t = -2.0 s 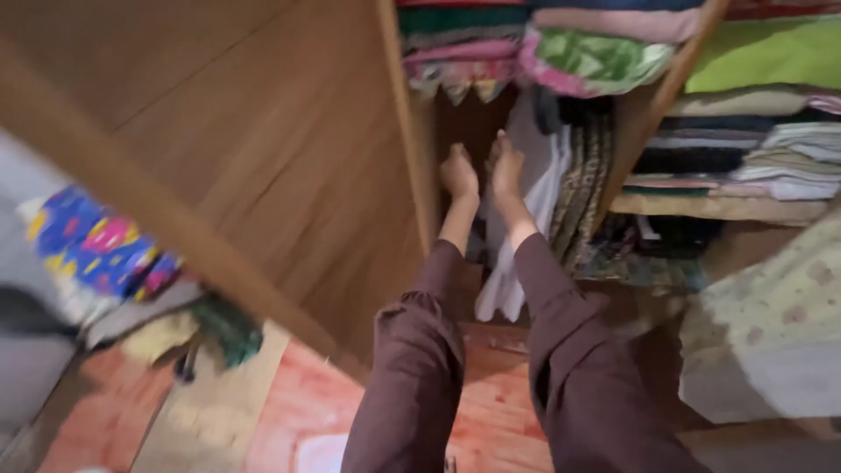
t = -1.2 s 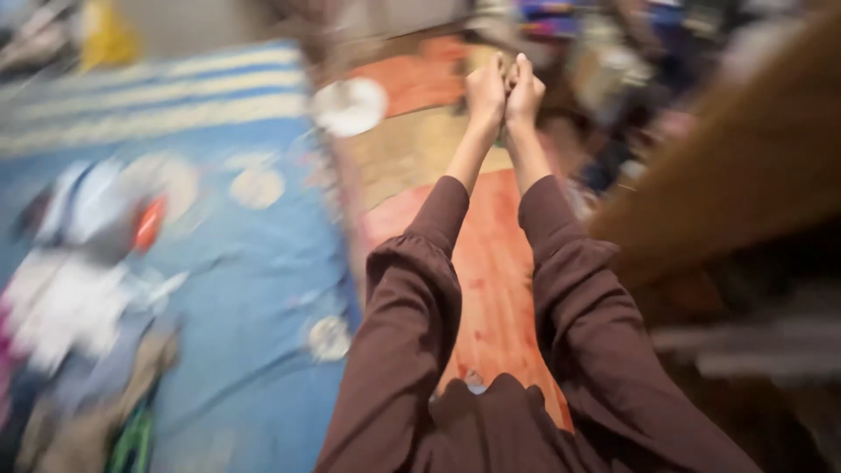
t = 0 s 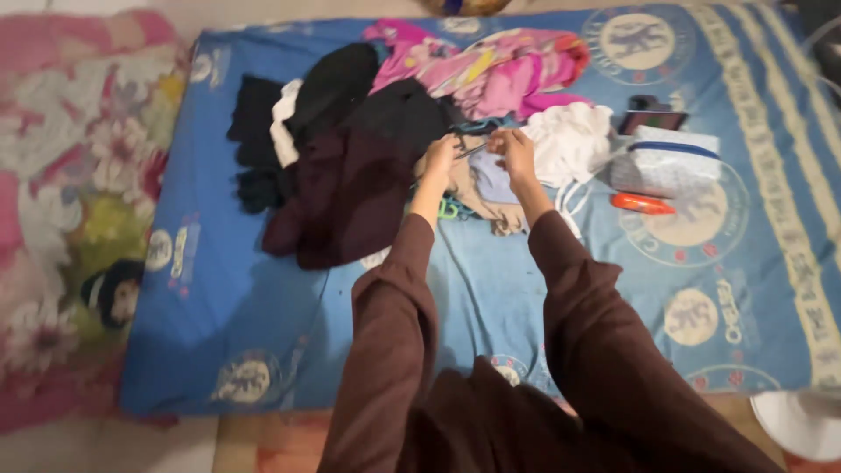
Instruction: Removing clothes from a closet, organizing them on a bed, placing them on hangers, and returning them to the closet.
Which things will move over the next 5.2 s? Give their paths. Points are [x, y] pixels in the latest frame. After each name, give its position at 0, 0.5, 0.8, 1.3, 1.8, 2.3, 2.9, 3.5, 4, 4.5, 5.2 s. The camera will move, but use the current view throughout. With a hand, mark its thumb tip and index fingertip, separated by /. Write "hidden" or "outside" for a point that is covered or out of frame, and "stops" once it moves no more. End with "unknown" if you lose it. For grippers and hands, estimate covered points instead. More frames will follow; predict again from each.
black hangers: [473, 148] [473, 148] [473, 148] [442, 146] [452, 144] [493, 152] [510, 161] [508, 166] [542, 139] [565, 126] [569, 147]
blue plastic hanger: [484, 127] [484, 127] [484, 127] [484, 127] [484, 127] [484, 127] [484, 127] [484, 127] [484, 127] [450, 143] [453, 122]
beige cloth: [470, 191] [470, 191] [470, 191] [470, 191] [470, 191] [470, 191] [470, 191] [470, 191] [502, 194] [495, 188] [495, 188]
left hand: [456, 137]/[460, 136] [367, 168]/[338, 153] [365, 202]/[339, 167] [332, 194]/[342, 170] [335, 196]/[339, 168] [343, 201]/[342, 170] [384, 189]/[374, 188] [453, 182]/[454, 200] [501, 195]/[499, 192] [453, 186]/[428, 183] [433, 159]/[431, 159]
right hand: [505, 128]/[497, 134] [439, 143]/[438, 121] [448, 184]/[442, 162] [436, 185]/[440, 160] [456, 194]/[461, 172] [525, 178]/[522, 159] [529, 190]/[529, 175] [518, 171]/[522, 169] [517, 166]/[514, 164] [570, 144]/[565, 151] [577, 193]/[570, 195]

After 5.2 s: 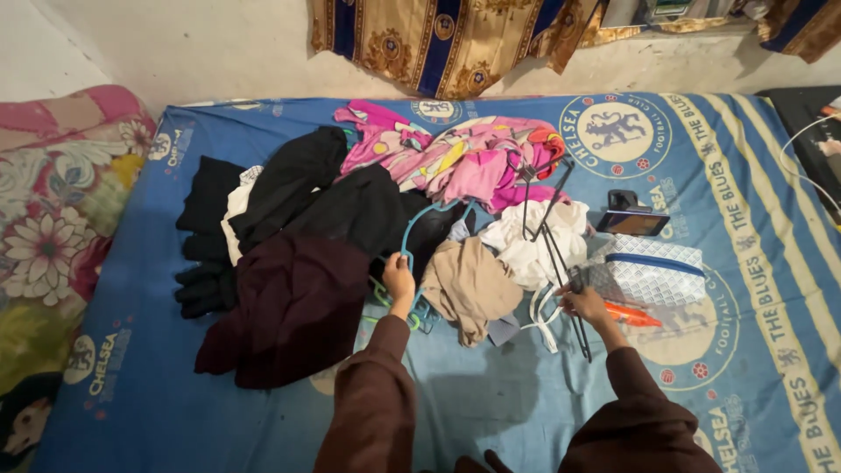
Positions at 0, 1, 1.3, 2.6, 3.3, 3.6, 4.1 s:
black hangers: [555, 243] [557, 295] stops
blue plastic hanger: [423, 221] [509, 126] [489, 106] [483, 145] [477, 144] [457, 140] [434, 142]
beige cloth: [469, 285] [436, 263] [423, 245] [389, 270] [392, 267] [371, 282] [341, 290]
light blue cloth: [460, 231] [513, 192] [492, 198] [474, 248] [477, 278] [462, 271] [469, 266]
left hand: [403, 253]/[401, 252] [444, 134]/[433, 140] [406, 118]/[399, 128] [413, 149]/[399, 153] [402, 154]/[395, 162] [384, 153]/[375, 158] [359, 154]/[347, 155]
right hand: [564, 293]/[557, 293] [466, 248]/[486, 216] [427, 254]/[426, 233] [382, 215]/[375, 199] [427, 209]/[436, 210] [428, 196]/[440, 178] [473, 198]/[490, 192]

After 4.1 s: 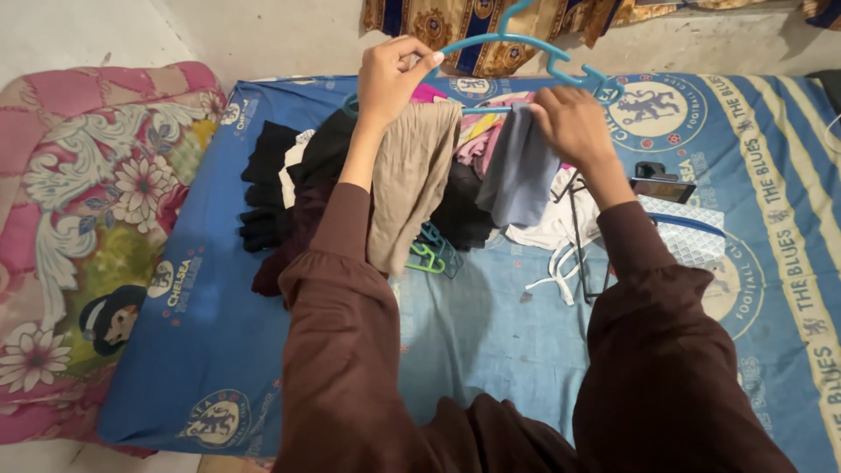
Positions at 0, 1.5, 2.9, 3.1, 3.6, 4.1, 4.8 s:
blue plastic hanger: [502, 39] [508, 112] [346, 180] [259, 230] [24, 468] outside outside
beige cloth: [414, 177] [409, 219] [334, 198] [243, 245] outside outside outside
light blue cloth: [519, 171] [502, 239] [404, 340] [354, 350] outside outside outside
left hand: [440, 55]/[429, 60] [457, 94]/[442, 84] [369, 211]/[371, 184] [276, 254]/[284, 224] outside/[6, 447] outside outside
right hand: [527, 108]/[541, 106] [550, 226]/[529, 207] [373, 273]/[369, 233] [305, 335]/[296, 287] outside outside outside

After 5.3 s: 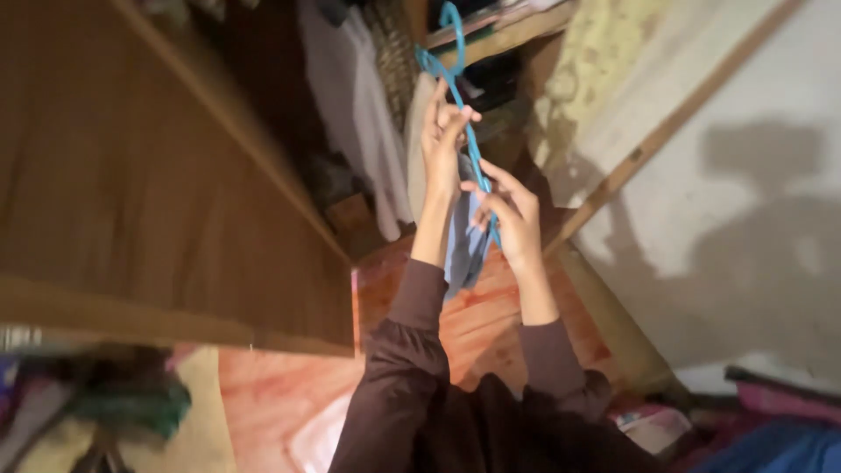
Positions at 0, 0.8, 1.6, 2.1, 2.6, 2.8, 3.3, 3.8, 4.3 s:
blue plastic hanger: [460, 105] [330, 97] [266, 28] [248, 27] [249, 46] hidden hidden hidden hidden
beige cloth: [420, 138] [314, 126] [261, 43] hidden hidden hidden hidden hidden hidden
light blue cloth: [464, 236] [360, 180] [268, 47] [261, 58] [262, 57] [263, 62] [259, 74] [259, 74] hidden
left hand: [466, 111]/[446, 78] [364, 143]/[339, 118] [291, 56]/[267, 39] [252, 31]/[248, 21] [262, 51]/[249, 28] [271, 77]/[248, 49] [284, 57]/[270, 56] [233, 175]/[240, 177] [129, 402]/[173, 398]
right hand: [483, 192]/[481, 161] [368, 156]/[362, 141] [299, 68]/[294, 68] [255, 35]/[259, 42] [266, 72]/[258, 52] [291, 80]/[284, 62] [307, 59]/[295, 57] [296, 108]/[314, 124] [176, 316]/[218, 311]

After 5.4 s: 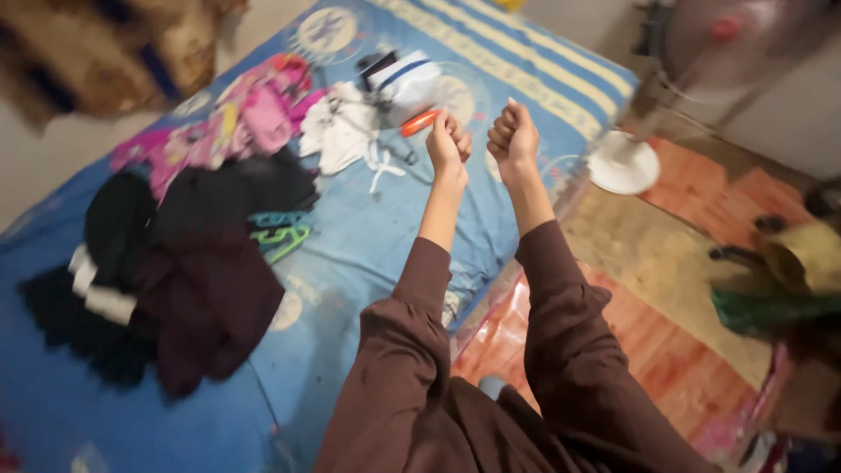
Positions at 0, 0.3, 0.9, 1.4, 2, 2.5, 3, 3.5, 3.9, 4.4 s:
maroon cloth: [204, 305] [204, 305] [204, 305] [204, 305] [204, 305] [203, 301] [189, 290] [189, 290] [196, 293] [214, 302]
black garment: [279, 181] [279, 181] [279, 181] [279, 181] [279, 181] [267, 168] [250, 151] [232, 125] [246, 127] [246, 127]
left hand: [442, 108]/[447, 134] [344, 119]/[356, 139] [250, 148]/[267, 165] [166, 136]/[186, 151] [236, 243]/[208, 242] [228, 236]/[215, 240] [235, 229]/[199, 223] [229, 249]/[197, 222] [194, 246]/[151, 229] [234, 223]/[224, 237]
right hand: [512, 99]/[520, 129] [414, 74]/[429, 97] [301, 97]/[322, 112] [218, 81]/[238, 96] [298, 175]/[305, 178] [298, 185]/[319, 176] [288, 174]/[299, 162] [290, 149]/[299, 138] [351, 198]/[350, 179] [351, 201]/[355, 191]

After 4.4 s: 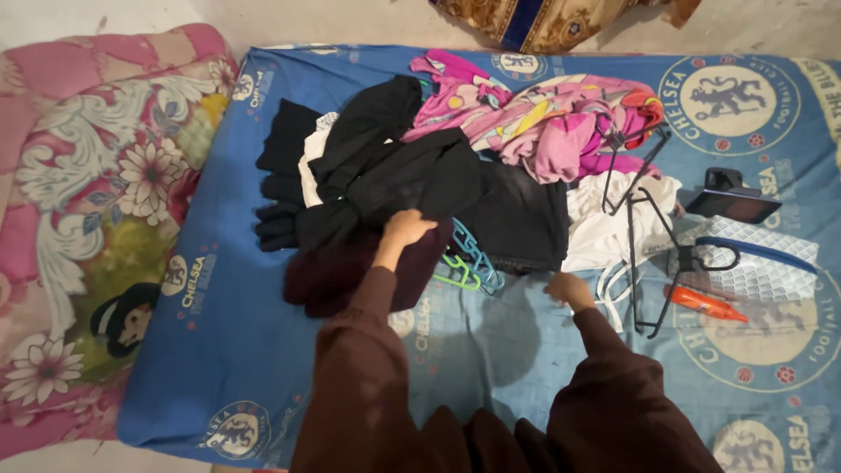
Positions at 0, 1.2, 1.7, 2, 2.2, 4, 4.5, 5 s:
maroon cloth: [361, 267] [521, 179] [545, 144] [542, 149] [485, 173] [520, 109] [532, 85] [491, 224]
left hand: [436, 224]/[420, 221] [427, 111]/[428, 63] [395, 107]/[395, 101] [389, 97]/[389, 92] [458, 95]/[458, 88] [279, 35]/[281, 13] [265, 108]/[266, 98] [289, 266]/[300, 252]
right hand: [543, 286]/[556, 278] [618, 163]/[629, 154] [718, 94]/[711, 115] [745, 97]/[737, 114] [634, 118]/[650, 95] outside outside/[832, 128] [690, 326]/[688, 317]

